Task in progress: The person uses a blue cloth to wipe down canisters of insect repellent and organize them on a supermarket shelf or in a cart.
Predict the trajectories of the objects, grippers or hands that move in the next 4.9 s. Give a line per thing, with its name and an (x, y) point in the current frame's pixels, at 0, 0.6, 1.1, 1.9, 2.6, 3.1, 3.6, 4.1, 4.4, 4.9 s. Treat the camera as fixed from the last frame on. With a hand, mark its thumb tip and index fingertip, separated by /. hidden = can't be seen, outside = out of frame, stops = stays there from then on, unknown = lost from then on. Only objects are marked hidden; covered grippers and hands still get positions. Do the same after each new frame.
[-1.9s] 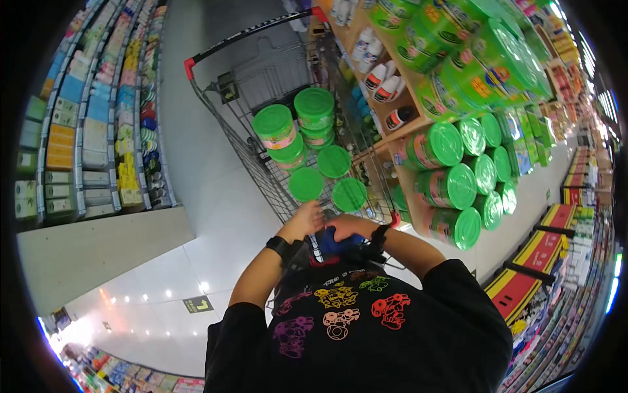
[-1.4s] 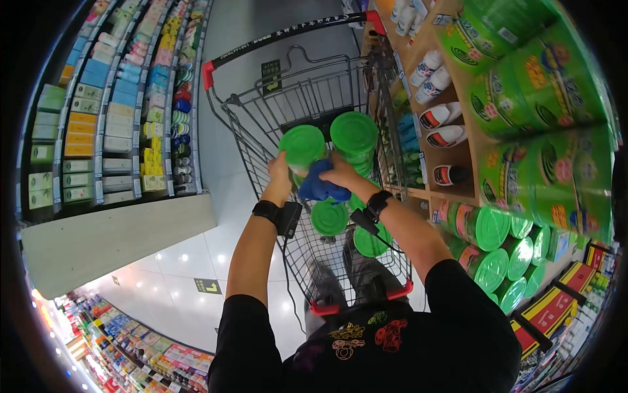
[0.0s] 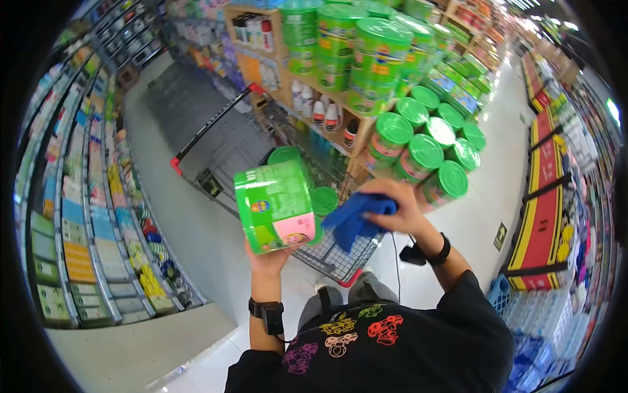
blue cloth: (355, 217) (472, 173) (501, 250) (544, 250) (534, 177) (525, 164) (530, 146) (535, 106) (532, 101) (524, 85)
green-lidded canister with pink label: (277, 205) (327, 232) (420, 231) (540, 217) (541, 146) (524, 130) (519, 122) (505, 100) (508, 94) (499, 93)
left hand: (247, 221)/(274, 202) (306, 243)/(344, 225) (406, 238)/(427, 230) (526, 207)/(525, 210) (543, 145)/(531, 125) (528, 134)/(521, 111) (521, 123)/(508, 112) (500, 106)/(498, 99) (507, 102)/(503, 95) (497, 95)/(491, 86)
right hand: (367, 215)/(364, 190) (481, 169)/(486, 159) (495, 259)/(508, 245) (537, 247)/(557, 215) (543, 164)/(535, 150) (524, 145)/(512, 140) (525, 130)/(517, 131) (533, 104)/(531, 95) (533, 116)/(535, 109) (527, 95)/(526, 89)

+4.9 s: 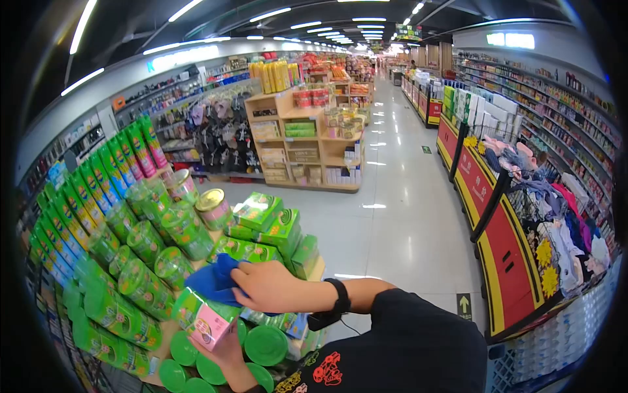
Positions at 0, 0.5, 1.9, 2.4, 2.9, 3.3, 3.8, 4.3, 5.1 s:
blue cloth: (217, 280) (266, 333) (209, 358) (210, 356) (216, 343) (218, 340) (238, 344) (309, 392) outside
green-lidded canister with pink label: (207, 313) (204, 327) (177, 344) (179, 338) (189, 315) stops
left hand: (186, 336)/(194, 309) (185, 344)/(171, 326) (167, 349)/(162, 347) (169, 344)/(162, 340) (181, 319)/(169, 316) (189, 316)/(175, 320) (182, 338)/(175, 340) outside/(299, 384) outside
right hand: (237, 293)/(235, 277) (226, 328)/(223, 303) (190, 354)/(183, 326) (192, 348)/(185, 321) (202, 329)/(198, 302) (203, 324)/(207, 301) (233, 328)/(231, 322) (292, 377)/(283, 371) outside

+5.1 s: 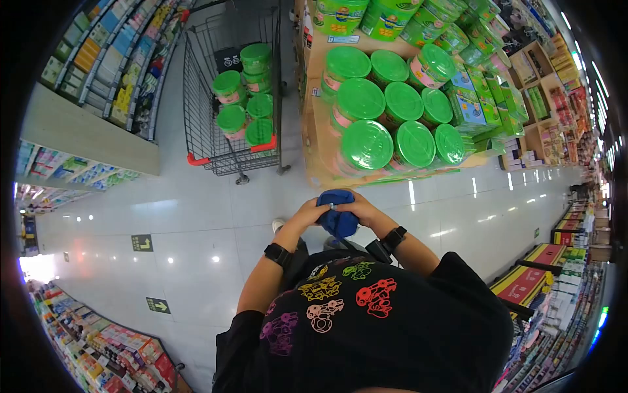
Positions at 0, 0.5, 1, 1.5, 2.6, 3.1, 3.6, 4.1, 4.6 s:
blue cloth: (337, 213) (351, 193) (350, 191) (329, 209) (269, 181) (248, 140) (251, 147) (254, 141) (233, 123)
green-lidded canister with pink label: (260, 134) (260, 134) (260, 134) (260, 134) (260, 134) (260, 134) (263, 132) (263, 128) (241, 102)
left hand: (330, 204)/(332, 200) (356, 156)/(334, 149) (360, 153)/(347, 146) (325, 159)/(317, 157) (239, 164)/(250, 170) (221, 124)/(224, 130) (249, 127)/(248, 132) (255, 119)/(255, 123) (227, 100)/(227, 98)
right hand: (338, 207)/(334, 191) (352, 178)/(355, 164) (351, 175)/(352, 161) (333, 198)/(353, 194) (264, 173)/(262, 167) (252, 129)/(247, 133) (258, 136)/(261, 142) (265, 129)/(271, 139) (242, 110)/(258, 111)

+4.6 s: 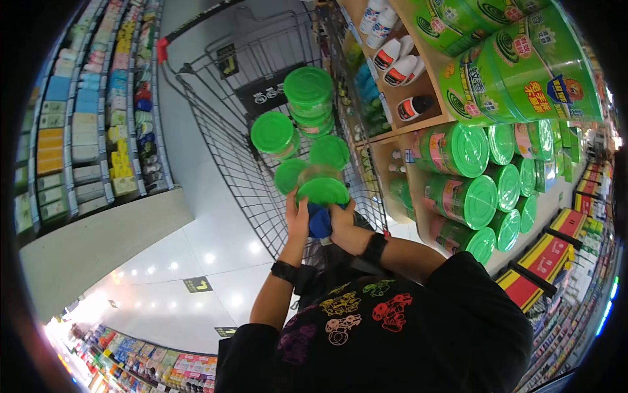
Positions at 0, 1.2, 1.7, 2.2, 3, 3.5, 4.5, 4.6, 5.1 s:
blue cloth: (319, 221) outside outside outside outside outside outside outside outside
green-lidded canister with pink label: (322, 192) outside (278, 348) (378, 391) (429, 357) (430, 363) (434, 381) (434, 380) (446, 368)
left hand: (305, 198)/(298, 186) outside/(212, 374) (235, 354)/(248, 338) outside/(369, 388) (395, 363)/(431, 353) (395, 374)/(424, 357) (419, 386)/(442, 378) (419, 385)/(442, 376) (437, 373)/(454, 363)
right hand: (328, 203)/(345, 194) outside outside outside outside outside outside outside outside

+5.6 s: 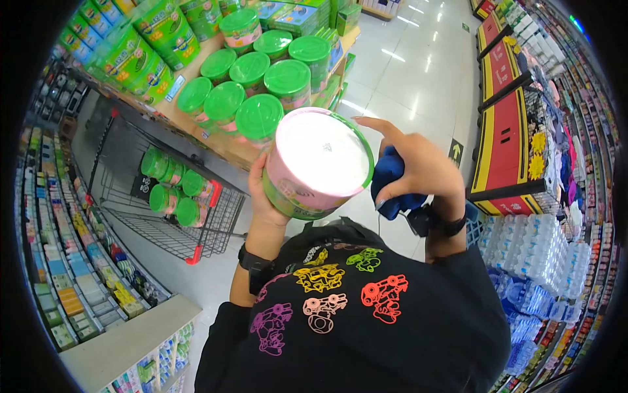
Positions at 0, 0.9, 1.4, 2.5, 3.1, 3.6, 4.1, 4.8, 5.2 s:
blue cloth: (395, 184) (336, 154) (253, 138) (279, 139) (231, 173) (199, 198) (198, 207) (232, 161) (252, 169)
green-lidded canister with pink label: (317, 163) (271, 51) (171, 79) (200, 121) (196, 165) (152, 94) (156, 106) (197, 139) (210, 154)
left hand: (260, 156)/(283, 137) (223, 78)/(200, 26) (147, 92)/(186, 55) (187, 118)/(229, 100) (136, 132)/(169, 97) (95, 107)/(114, 75) (121, 97)/(140, 75) (152, 135)/(180, 119) (172, 148)/(191, 136)
right hand: (378, 198)/(366, 125) (323, 91)/(298, 83) (241, 108)/(233, 57) (244, 137)/(217, 51) (229, 162)/(219, 92) (172, 149)/(166, 114) (157, 159)/(162, 124) (209, 138)/(207, 82) (237, 153)/(233, 104)

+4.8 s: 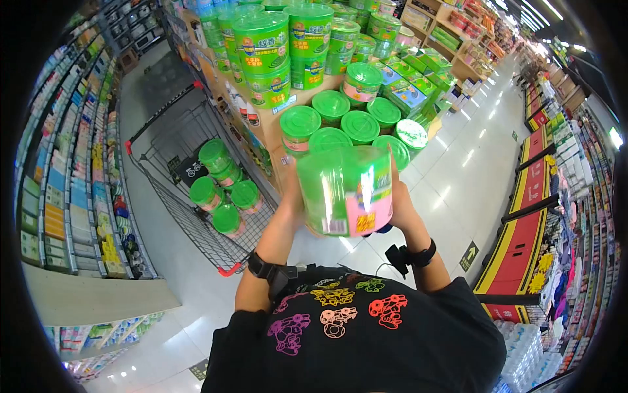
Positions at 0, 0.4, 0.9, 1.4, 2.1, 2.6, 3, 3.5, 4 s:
blue cloth: (378, 230) (368, 234) (369, 220) (395, 147) (368, 128) (359, 129) (358, 132) (391, 161) (294, 276)
green-lidded canister with pink label: (345, 191) (331, 202) (349, 173) (368, 110) (341, 97) (342, 89) (339, 92) (311, 113) (311, 113)
left hand: (295, 156)/(323, 157) (294, 175)/(315, 174) (320, 145)/(337, 148) (343, 89)/(351, 95) (309, 95)/(314, 101) (334, 87)/(325, 88) (326, 93)/(314, 95) (312, 127)/(304, 125) (279, 272)/(283, 263)
right hand: (362, 199)/(382, 151) (353, 212)/(371, 171) (352, 214)/(389, 159) (377, 132)/(394, 94) (351, 110)/(367, 81) (347, 107)/(362, 86) (347, 110)/(362, 90) (391, 139)/(389, 124) (281, 266)/(274, 245)

